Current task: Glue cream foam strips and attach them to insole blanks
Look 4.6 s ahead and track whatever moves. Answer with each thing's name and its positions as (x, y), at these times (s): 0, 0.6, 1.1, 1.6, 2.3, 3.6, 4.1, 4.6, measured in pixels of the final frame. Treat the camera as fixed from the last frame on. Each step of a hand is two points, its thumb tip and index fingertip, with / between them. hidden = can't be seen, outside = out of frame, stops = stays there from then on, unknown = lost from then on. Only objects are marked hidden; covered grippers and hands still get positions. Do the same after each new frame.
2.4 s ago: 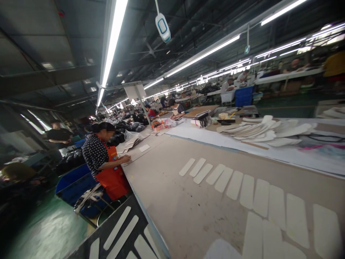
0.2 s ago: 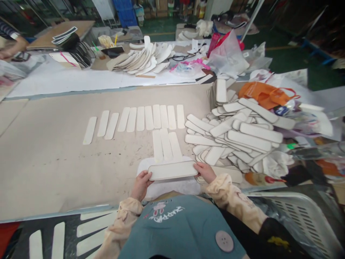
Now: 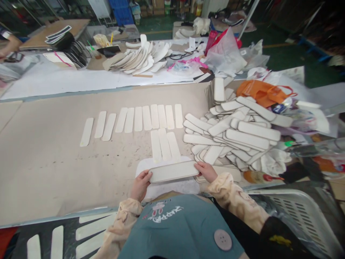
insole blank with cream foam strip: (174, 172) (174, 173) (239, 104) stops
tan insole blank: (224, 173) (224, 173) (224, 173) (214, 170) (171, 182) hidden hidden hidden
cream foam strip: (156, 146) (156, 146) (156, 146) (156, 146) (154, 145) (163, 183) stops
left hand: (152, 173)/(152, 172) (157, 171)/(158, 172) (156, 171)/(155, 168) (158, 165)/(158, 166) (152, 159)/(152, 160) (143, 182)/(142, 186) (145, 183)/(144, 187) (143, 186)/(144, 186)
right hand: (194, 165)/(195, 170) (198, 164)/(200, 170) (224, 161)/(224, 155) (218, 172)/(217, 167) (173, 178)/(170, 179) (184, 181)/(184, 180) stops

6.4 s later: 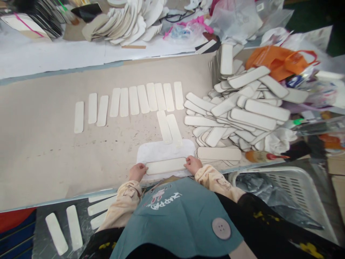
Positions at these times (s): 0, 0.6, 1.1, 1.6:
right hand: (186, 165)/(187, 162) (186, 165)/(188, 162) (167, 178)/(158, 170) (179, 176)/(174, 164)

